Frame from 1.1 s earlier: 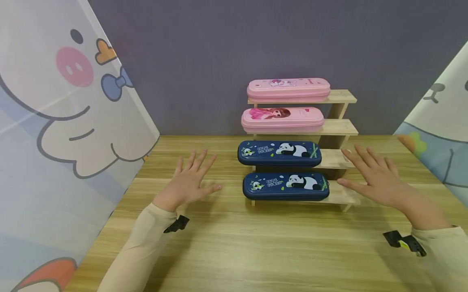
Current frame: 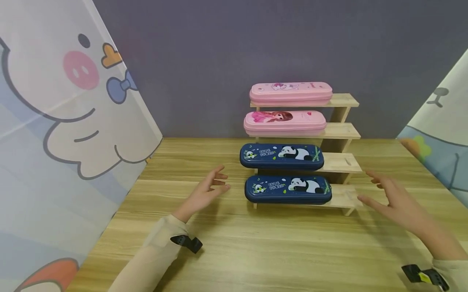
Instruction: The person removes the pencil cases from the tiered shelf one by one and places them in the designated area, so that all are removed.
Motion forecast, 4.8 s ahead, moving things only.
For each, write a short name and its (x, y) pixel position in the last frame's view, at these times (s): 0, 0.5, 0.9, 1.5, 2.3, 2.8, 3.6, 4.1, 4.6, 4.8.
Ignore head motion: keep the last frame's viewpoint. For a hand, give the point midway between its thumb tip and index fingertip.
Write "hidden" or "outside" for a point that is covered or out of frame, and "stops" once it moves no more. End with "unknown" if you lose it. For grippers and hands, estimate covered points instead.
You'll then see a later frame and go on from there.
navy panda pencil case: (288, 189) (288, 189) (288, 189) (288, 189) (286, 189) (276, 193) (244, 196) (220, 195) (203, 195) (197, 195)
left hand: (225, 178) (238, 184) (245, 186) (252, 185) (251, 188) (238, 189) (206, 193) (182, 194) (162, 196) (156, 196)
right hand: (370, 186) (362, 197) stops

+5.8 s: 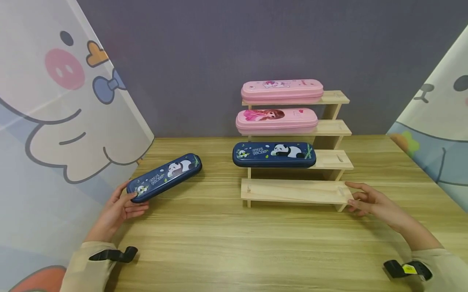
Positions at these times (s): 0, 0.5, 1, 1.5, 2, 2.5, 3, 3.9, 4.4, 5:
navy panda pencil case: (165, 177) (158, 167) stops
left hand: (127, 187) (125, 182) (126, 180) (128, 179) (129, 180) (130, 182) (131, 182) (150, 175) (174, 170) (197, 168)

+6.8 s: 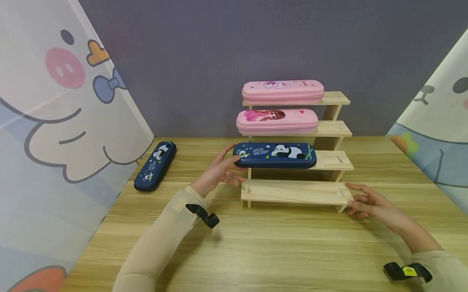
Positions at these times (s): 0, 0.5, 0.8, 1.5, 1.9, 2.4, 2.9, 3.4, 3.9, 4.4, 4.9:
navy panda pencil case: (275, 154) (275, 155) (274, 155) (260, 160) (246, 161) (229, 163) (214, 162) (203, 159) (200, 160) (193, 160) (188, 161)
left hand: (237, 150) (238, 149) (239, 151) (221, 158) (207, 161) (189, 166) (173, 168) (166, 167) (164, 171) (161, 174) (159, 177)

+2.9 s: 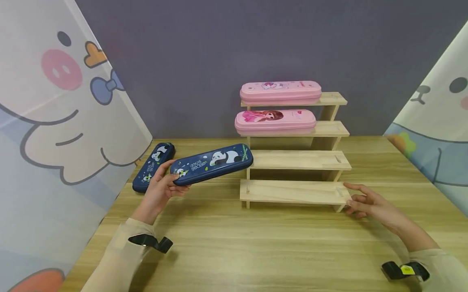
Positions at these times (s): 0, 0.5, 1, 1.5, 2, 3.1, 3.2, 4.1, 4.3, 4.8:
navy panda pencil case: (212, 163) (201, 160) (198, 161) (191, 161) (187, 162) (177, 167) stops
left hand: (172, 169) (164, 168) (162, 172) (159, 175) (158, 178) (152, 185) (152, 185) (150, 188) stops

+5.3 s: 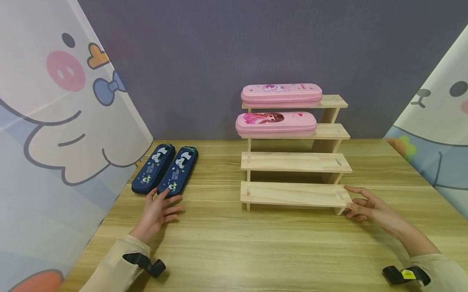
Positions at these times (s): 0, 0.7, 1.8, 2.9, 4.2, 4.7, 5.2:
pink pencil case with princess picture: (276, 123) (276, 123) (276, 123) (276, 123) (277, 127) (277, 128) (263, 130)
left hand: (155, 191) (163, 164) (211, 132) (238, 117) (242, 121) (240, 126) (226, 134)

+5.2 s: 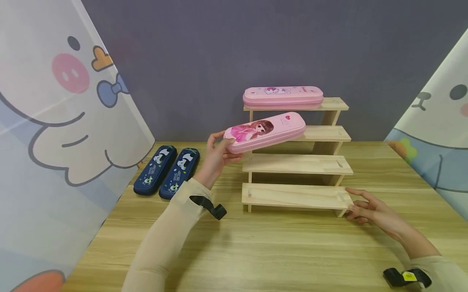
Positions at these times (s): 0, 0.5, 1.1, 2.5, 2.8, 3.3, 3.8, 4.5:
pink pencil case with princess picture: (265, 132) (249, 143) (231, 145) (201, 151) (200, 154) (198, 161) (197, 170) (196, 173)
left hand: (228, 135) (211, 148) (193, 155) (173, 170) (175, 174) (177, 180) (179, 187) (180, 189)

